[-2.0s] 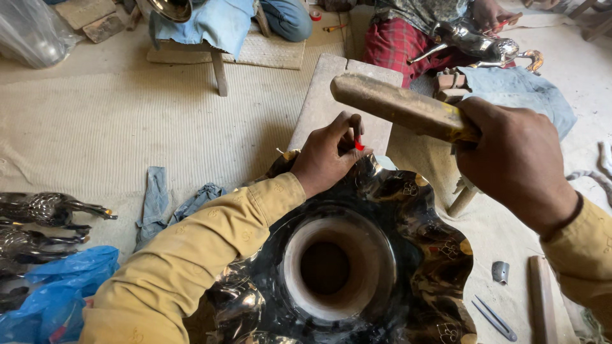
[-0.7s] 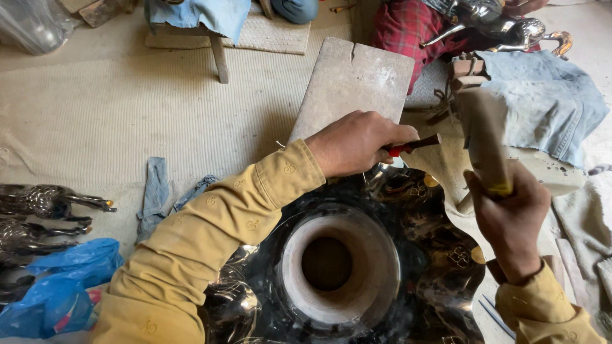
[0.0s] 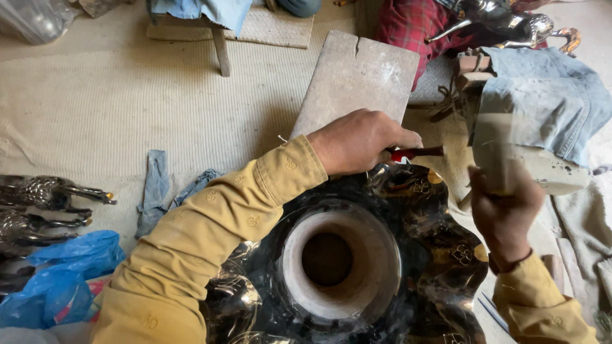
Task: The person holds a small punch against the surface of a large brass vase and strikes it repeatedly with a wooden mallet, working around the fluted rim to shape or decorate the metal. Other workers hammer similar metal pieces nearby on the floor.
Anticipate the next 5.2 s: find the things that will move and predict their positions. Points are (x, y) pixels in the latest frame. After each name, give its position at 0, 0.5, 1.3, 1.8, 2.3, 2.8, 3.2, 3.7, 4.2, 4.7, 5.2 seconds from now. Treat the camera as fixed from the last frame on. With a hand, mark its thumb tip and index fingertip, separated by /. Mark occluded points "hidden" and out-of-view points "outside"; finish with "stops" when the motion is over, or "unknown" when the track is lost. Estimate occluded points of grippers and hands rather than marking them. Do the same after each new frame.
wooden mallet stick: (497, 158) (470, 151) (465, 144) (472, 154) (480, 157) (508, 169) (518, 116) (436, 31) (407, 59) (388, 63) (365, 43)
small metal punch with red band: (416, 152) (413, 153) (382, 134) (405, 156) (406, 156) (403, 156) (354, 107) (357, 105) (367, 103) (348, 110) (339, 113)
left hand: (391, 150)/(422, 144) (392, 158)/(419, 153) (377, 148)/(387, 121) (394, 161)/(412, 158) (387, 159)/(408, 153) (386, 161)/(411, 147) (364, 130)/(359, 110) (372, 133)/(363, 111) (377, 131)/(367, 113) (367, 125)/(349, 112) (359, 128)/(342, 117)
right hand: (476, 169)/(484, 180) (476, 168)/(485, 174) (500, 163)/(503, 157) (479, 160)/(491, 158) (485, 158)/(494, 160) (480, 161)/(497, 159) (487, 166)/(500, 144) (458, 89)/(479, 61) (458, 77)/(462, 72) (451, 63)/(460, 58) (441, 54)/(438, 35)

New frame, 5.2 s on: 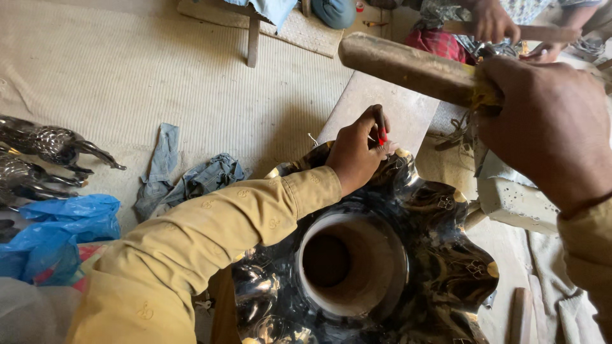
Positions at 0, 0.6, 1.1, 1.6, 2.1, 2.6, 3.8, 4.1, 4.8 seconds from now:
wooden mallet stick: (423, 75) (419, 105) (418, 89) (422, 109) (416, 102) (418, 118) (438, 133) (486, 128) (478, 124)
small metal punch with red band: (381, 129) (382, 131) (383, 130) (381, 136) (384, 133) (385, 141) (394, 149) (420, 138) (409, 141)
left hand: (395, 145)/(383, 133) (397, 147)/(385, 135) (398, 149)/(385, 135) (395, 148)/(382, 137) (401, 154)/(386, 141) (399, 155)/(386, 144) (406, 162)/(398, 145) (410, 159)/(427, 126) (409, 162)/(416, 132)
right hand: (488, 99)/(488, 83) (478, 103)/(486, 109) (478, 108)/(480, 102) (480, 115)/(492, 115) (482, 123)/(487, 117) (483, 127)/(486, 125) (503, 150)/(500, 151) (509, 164)/(520, 150) (507, 156)/(508, 156)

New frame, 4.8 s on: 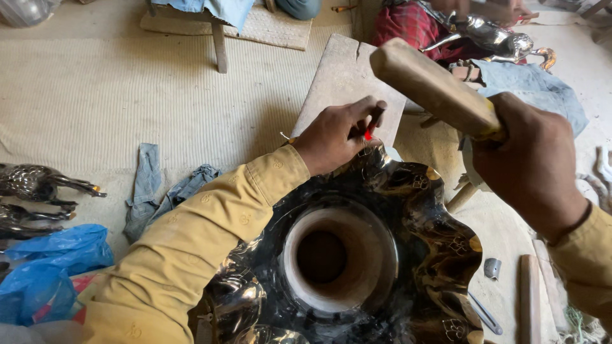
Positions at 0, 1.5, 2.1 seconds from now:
wooden mallet stick: (442, 93) (475, 136) (463, 118)
small metal punch with red band: (374, 121) (392, 117) (392, 118)
left hand: (378, 143)/(379, 111) (387, 142)/(407, 102) (387, 145)/(407, 103)
right hand: (477, 121)/(477, 121) (463, 152)/(483, 161) (458, 148)/(481, 150)

